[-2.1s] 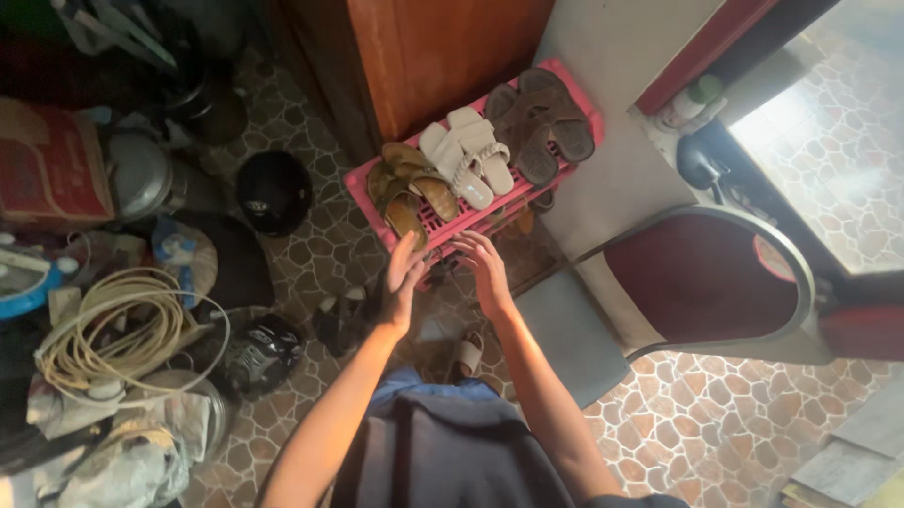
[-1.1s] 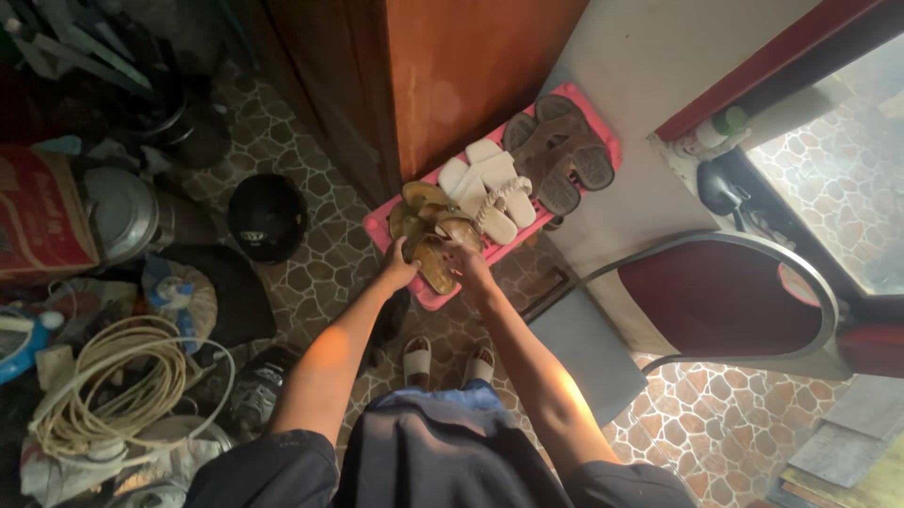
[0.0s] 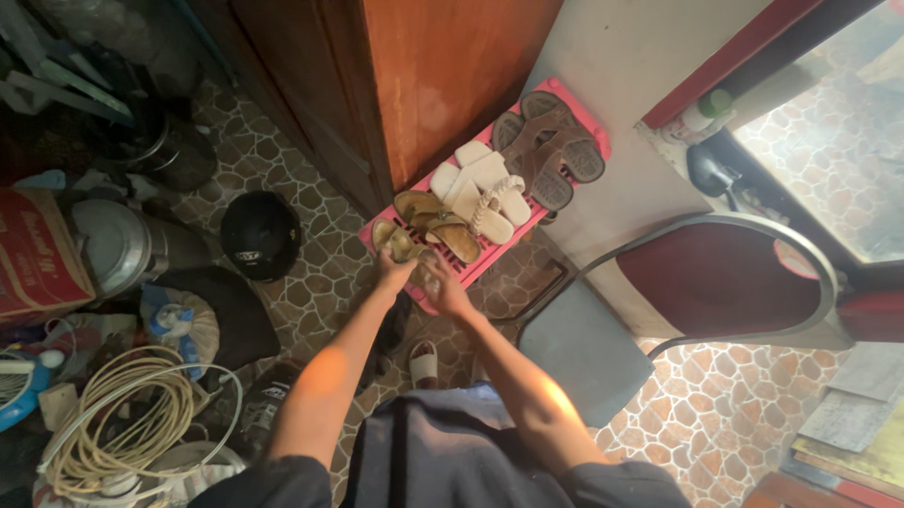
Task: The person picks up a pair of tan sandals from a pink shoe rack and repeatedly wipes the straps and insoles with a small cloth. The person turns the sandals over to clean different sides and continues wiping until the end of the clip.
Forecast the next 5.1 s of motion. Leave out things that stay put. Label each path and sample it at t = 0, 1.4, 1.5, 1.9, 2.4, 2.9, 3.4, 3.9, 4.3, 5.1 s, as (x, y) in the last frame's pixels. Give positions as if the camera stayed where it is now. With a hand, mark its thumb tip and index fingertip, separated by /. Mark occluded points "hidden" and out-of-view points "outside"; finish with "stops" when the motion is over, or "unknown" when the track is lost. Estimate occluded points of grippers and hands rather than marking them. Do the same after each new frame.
tan strappy sandal: (407, 255) (610, 296) (630, 308) (711, 325) (731, 306) (653, 297) (568, 319) (599, 329) (643, 348) (649, 353)
left hand: (424, 251)/(405, 233) (572, 277)/(570, 267) (585, 287)/(582, 278) (655, 320)/(657, 294) (683, 330)/(679, 301) (624, 303)/(608, 283) (541, 319)/(534, 311) (561, 321)/(555, 320) (603, 319)/(590, 292) (603, 368)/(610, 325)
right hand: (420, 283)/(416, 253) (603, 346)/(631, 315) (622, 356)/(649, 327) (676, 369)/(704, 341) (690, 351)/(721, 321) (644, 342)/(665, 301) (574, 348)/(577, 300) (594, 362)/(604, 324) (643, 376)/(652, 340) (639, 370)/(645, 326)

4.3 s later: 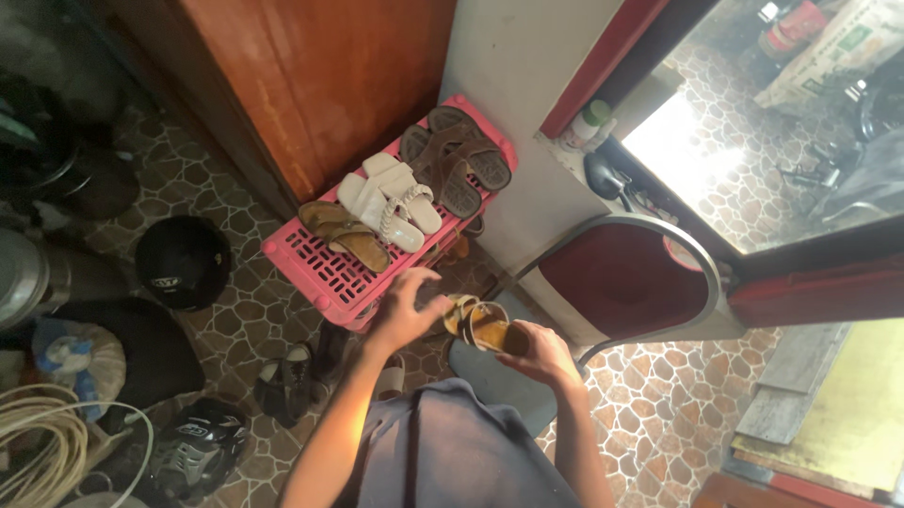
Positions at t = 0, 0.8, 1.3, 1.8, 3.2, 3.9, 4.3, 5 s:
tan strappy sandal: (484, 326) (471, 327) (458, 297) (445, 287) (494, 324) (499, 315) (521, 306) (519, 329)
left hand: (447, 301)/(435, 275) (455, 350)/(457, 307) (456, 319)/(450, 277) (451, 312)/(481, 254) (494, 360)/(488, 298) (493, 338)/(489, 290) (508, 333)/(511, 288) (508, 355)/(502, 311)
right hand: (499, 357)/(511, 322) (481, 348)/(485, 304) (468, 329)/(504, 280) (444, 354)/(463, 302) (511, 346)/(519, 314) (518, 355)/(547, 304) (508, 355)/(537, 316) (522, 379)/(544, 345)

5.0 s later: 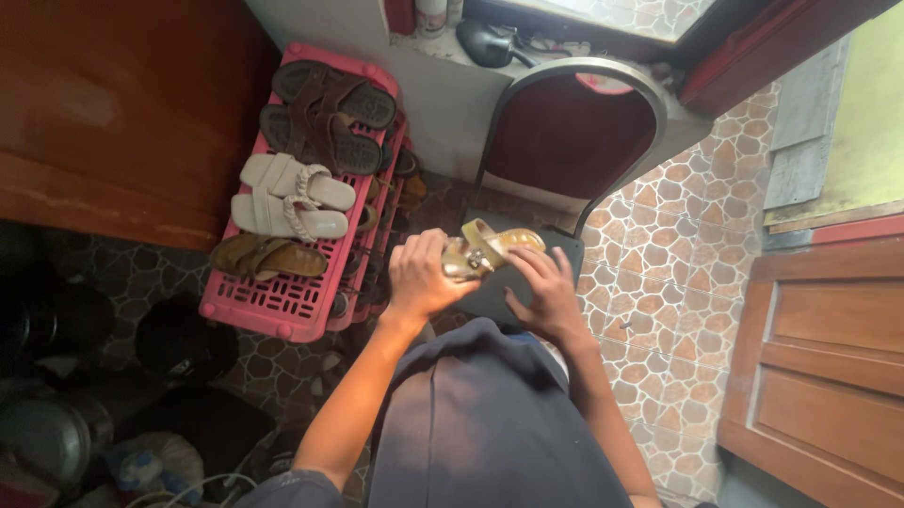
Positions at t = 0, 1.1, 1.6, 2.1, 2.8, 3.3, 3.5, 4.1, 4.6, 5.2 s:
tan strappy sandal: (476, 253) (485, 236) (473, 231) (478, 232) (457, 237) (463, 245) (481, 241) (497, 242) (466, 255) (423, 250)
left hand: (478, 282)/(449, 247) (473, 265)/(463, 239) (477, 255)/(467, 248) (489, 265)/(479, 257) (463, 267)/(450, 258) (466, 283)/(455, 253) (478, 292)/(461, 234) (477, 274)/(464, 243) (461, 282)/(455, 266) (433, 264)/(423, 251)
right hand: (506, 294)/(508, 253) (521, 250)/(512, 246) (500, 255)/(497, 252) (503, 260)/(506, 260) (488, 277)/(500, 223) (482, 280)/(485, 259) (488, 268)/(493, 252) (498, 272)/(495, 253) (473, 281)/(462, 261) (468, 283)/(467, 253)

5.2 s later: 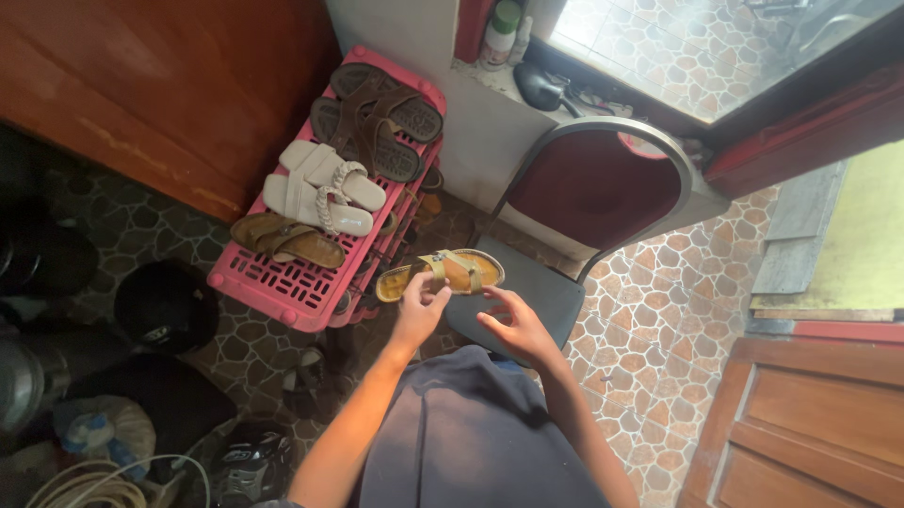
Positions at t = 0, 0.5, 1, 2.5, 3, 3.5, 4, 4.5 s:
tan strappy sandal: (441, 274) (444, 270) (483, 254) (514, 256) (475, 262) (465, 306) (452, 277) (434, 287)
left hand: (447, 289)/(440, 274) (444, 280)/(443, 270) (472, 269)/(479, 259) (500, 282)/(487, 255) (474, 316)/(452, 256) (470, 334)/(437, 293) (458, 303)/(412, 278) (441, 297)/(423, 287)
right hand: (479, 317)/(482, 287) (483, 313)/(499, 275) (506, 291)/(523, 259) (537, 278)/(538, 275) (511, 274)/(515, 263) (481, 294)/(487, 287) (485, 268)/(487, 240) (485, 284)/(485, 254)

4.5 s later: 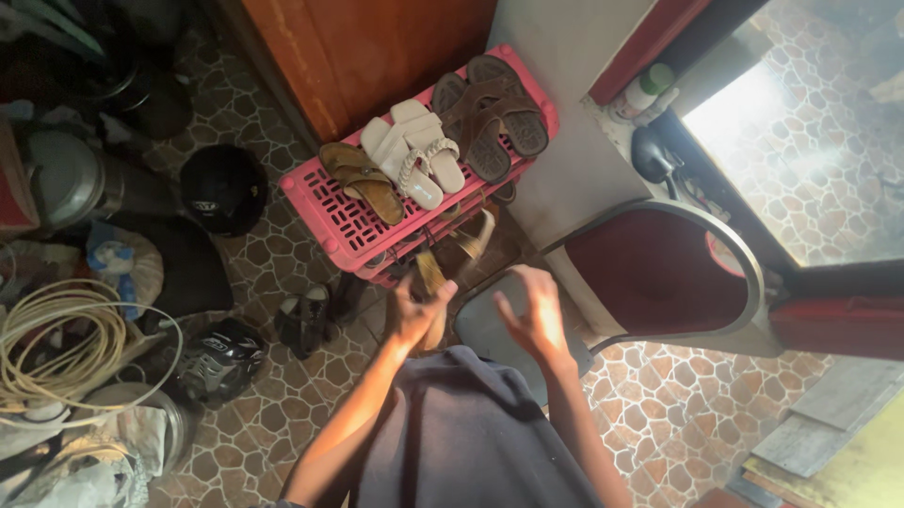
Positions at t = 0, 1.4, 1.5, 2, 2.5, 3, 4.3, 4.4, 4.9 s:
tan strappy sandal: (449, 275) (507, 257) (499, 242) (494, 233) (513, 268) (519, 289) (539, 273) (540, 272) (550, 276)
left hand: (451, 287)/(440, 271) (490, 298)/(493, 301) (483, 290)/(486, 293) (476, 287)/(472, 276) (478, 296)/(485, 253) (484, 314)/(503, 271) (499, 295)/(519, 255) (499, 294)/(519, 256) (502, 286)/(527, 252)
right hand: (496, 296)/(511, 269) (482, 317)/(480, 298) (481, 308)/(482, 292) (492, 316)/(504, 297) (545, 310)/(562, 294) (538, 301)/(539, 295) (552, 290)/(557, 279) (562, 288)/(557, 277) (553, 293)/(564, 282)

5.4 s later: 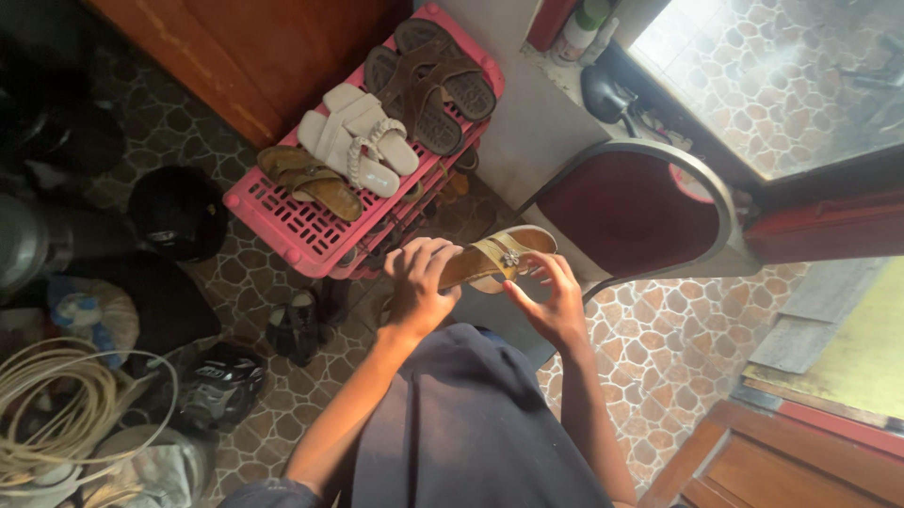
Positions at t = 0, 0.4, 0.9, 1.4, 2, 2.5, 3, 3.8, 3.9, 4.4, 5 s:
tan strappy sandal: (486, 258) (472, 270) (474, 279) (463, 279) (509, 283) (469, 288) (462, 293) (447, 284) (441, 282) (427, 278) (444, 257)
left hand: (456, 286)/(458, 248) (442, 301)/(435, 259) (440, 310)/(441, 265) (419, 301)/(425, 261) (475, 327)/(469, 311) (451, 293)/(464, 286) (475, 299)/(473, 298) (454, 288)/(444, 280) (446, 286)/(436, 272) (425, 279)/(411, 265) (445, 256)/(445, 252)
right hand: (508, 286)/(525, 258) (514, 287)/(528, 256) (520, 288)/(530, 270) (497, 298)/(505, 285) (520, 293)/(530, 280) (496, 304)/(501, 293) (491, 325)/(501, 312) (473, 330)/(476, 313) (471, 326)/(473, 310) (464, 315)/(465, 294) (484, 298)/(482, 279)

